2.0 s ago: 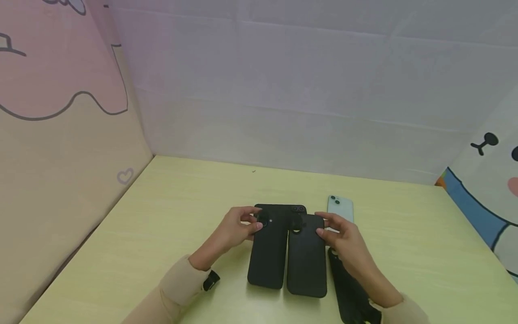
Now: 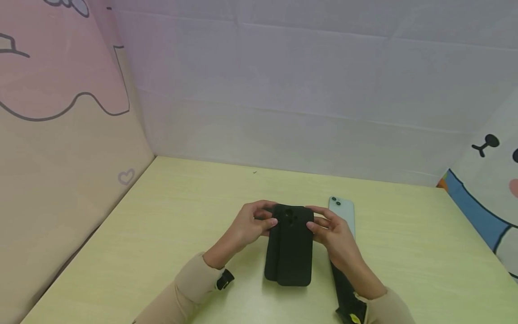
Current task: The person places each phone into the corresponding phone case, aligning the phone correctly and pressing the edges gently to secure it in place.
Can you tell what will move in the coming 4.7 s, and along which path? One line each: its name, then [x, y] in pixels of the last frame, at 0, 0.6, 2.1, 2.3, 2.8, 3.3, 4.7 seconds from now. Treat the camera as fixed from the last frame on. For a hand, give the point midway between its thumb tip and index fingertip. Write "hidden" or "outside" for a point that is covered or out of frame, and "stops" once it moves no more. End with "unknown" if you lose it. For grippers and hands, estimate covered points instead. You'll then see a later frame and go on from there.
black phone: [273, 246] [272, 247] [289, 240] [290, 240] [289, 242] [287, 240] [287, 216]
black phone case with vertical camera holes: [295, 246] [292, 246] [292, 240] [292, 240] [290, 242] [287, 240] [287, 216]
right hand: [305, 216] [302, 216] [304, 213] [304, 213] [303, 214] [297, 221] [288, 228]

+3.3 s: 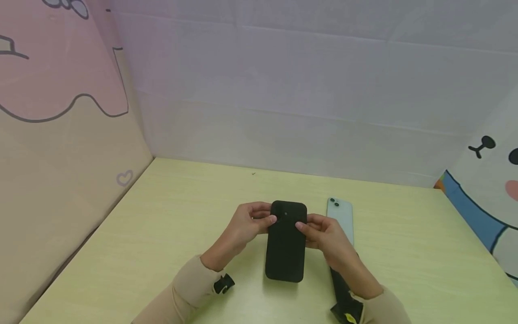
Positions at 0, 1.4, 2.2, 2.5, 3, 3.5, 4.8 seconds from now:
black phone: [287, 241] [286, 217] [283, 212] [280, 207] [281, 209] [276, 201] [277, 204]
black phone case with vertical camera holes: [287, 241] [286, 217] [283, 212] [280, 207] [281, 209] [276, 201] [277, 204]
left hand: [277, 215] [276, 217] [275, 213] [272, 209] [273, 210] [267, 204] [269, 206]
right hand: [296, 222] [287, 229] [284, 239] [285, 239] [289, 242] [282, 236] [290, 235]

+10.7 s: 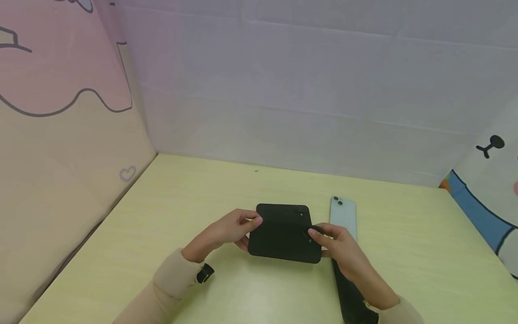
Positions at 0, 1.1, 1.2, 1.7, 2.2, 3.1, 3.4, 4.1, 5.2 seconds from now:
black phone: [286, 243] [279, 258] [279, 258] [279, 257] [278, 257] [278, 258] [278, 259] [278, 259] hidden
black phone case with vertical camera holes: [286, 243] [279, 258] stops
left hand: [262, 227] [259, 241] [259, 241] [255, 251] [254, 254] [255, 253] [264, 241] [296, 212] [335, 222]
right hand: [306, 231] [299, 250] [299, 250] [297, 258] [296, 263] [299, 261] [309, 254] [341, 258] [344, 270]

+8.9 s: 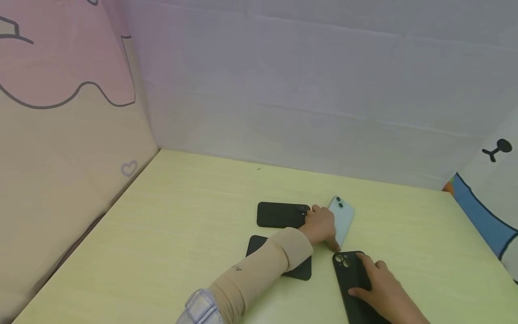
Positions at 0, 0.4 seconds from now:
left hand: [331, 234] [326, 225]
right hand: [350, 271] [364, 264]

